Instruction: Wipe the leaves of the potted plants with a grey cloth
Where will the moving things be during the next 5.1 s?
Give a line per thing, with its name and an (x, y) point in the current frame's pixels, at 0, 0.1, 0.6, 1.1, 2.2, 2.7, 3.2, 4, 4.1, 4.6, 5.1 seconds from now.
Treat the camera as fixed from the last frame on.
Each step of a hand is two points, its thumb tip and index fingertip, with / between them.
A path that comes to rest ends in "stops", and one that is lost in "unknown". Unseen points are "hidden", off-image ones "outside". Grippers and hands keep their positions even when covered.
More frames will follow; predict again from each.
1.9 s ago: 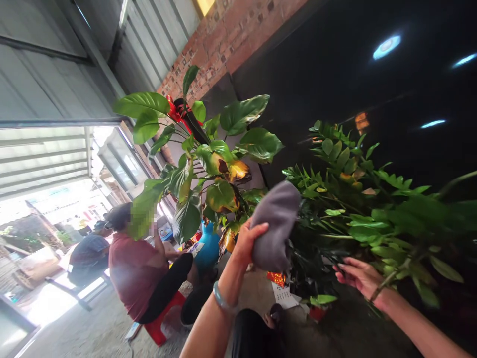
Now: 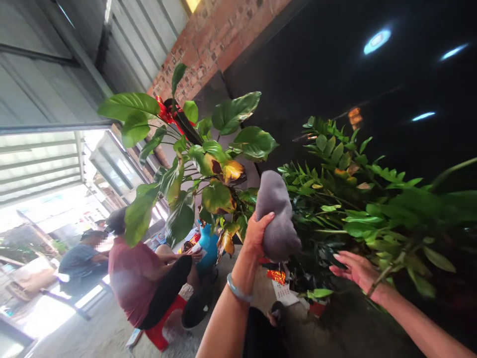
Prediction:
grey cloth: (277, 217) (288, 233) (280, 238) (279, 232) (262, 252) (249, 240) (252, 238) (307, 305) (278, 250) (293, 243) (312, 282)
left hand: (281, 219)/(275, 216) (291, 234)/(284, 231) (284, 241)/(279, 237) (282, 244)/(280, 234) (264, 251)/(260, 244) (247, 232)/(250, 235) (248, 230)/(252, 233) (300, 291)/(304, 284) (271, 247)/(274, 244) (283, 243)/(286, 237) (303, 271)/(307, 262)

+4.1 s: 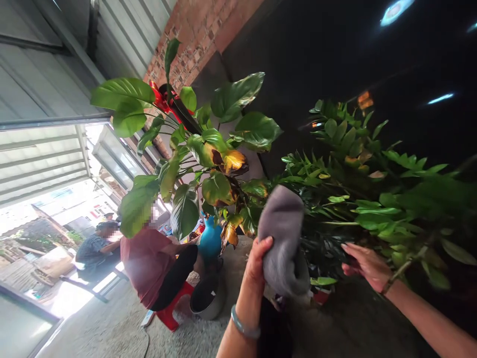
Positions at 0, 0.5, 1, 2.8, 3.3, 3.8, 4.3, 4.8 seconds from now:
grey cloth: (283, 242) (298, 235) (318, 274) (261, 236) (263, 234) (320, 298) (309, 271) (302, 235)
left hand: (275, 240)/(279, 236) (289, 235)/(291, 229) (309, 264)/(313, 254) (262, 232)/(261, 235) (264, 232)/(261, 234) (318, 288)/(316, 284) (306, 268)/(303, 259) (300, 235)/(297, 231)

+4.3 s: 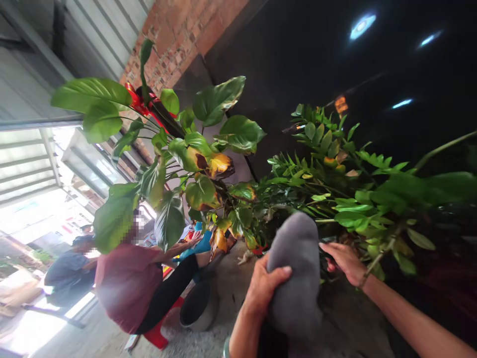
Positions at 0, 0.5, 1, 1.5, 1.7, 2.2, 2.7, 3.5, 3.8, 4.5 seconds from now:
grey cloth: (296, 271) (288, 236) (293, 249) (296, 254) (275, 227) (278, 232) (252, 239) (274, 276) (266, 255) (289, 270)
left hand: (292, 269)/(291, 260) (286, 237)/(284, 233) (287, 248)/(287, 241) (290, 248)/(291, 243) (278, 229)/(276, 228) (281, 238)/(277, 236) (254, 237)/(252, 237) (270, 273)/(271, 266) (264, 250)/(262, 252) (284, 268)/(281, 263)

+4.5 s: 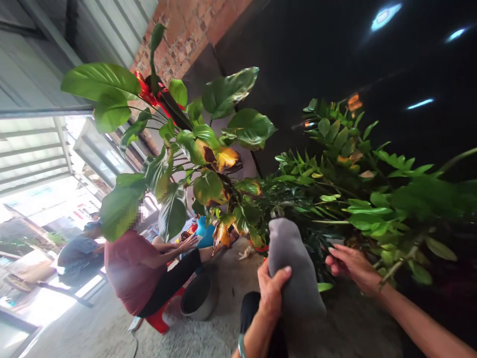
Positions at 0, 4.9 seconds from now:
grey cloth: (294, 270) (291, 294)
left hand: (288, 268)/(285, 262) (279, 253)/(279, 245)
right hand: (322, 251)/(327, 252) (290, 272)/(292, 276)

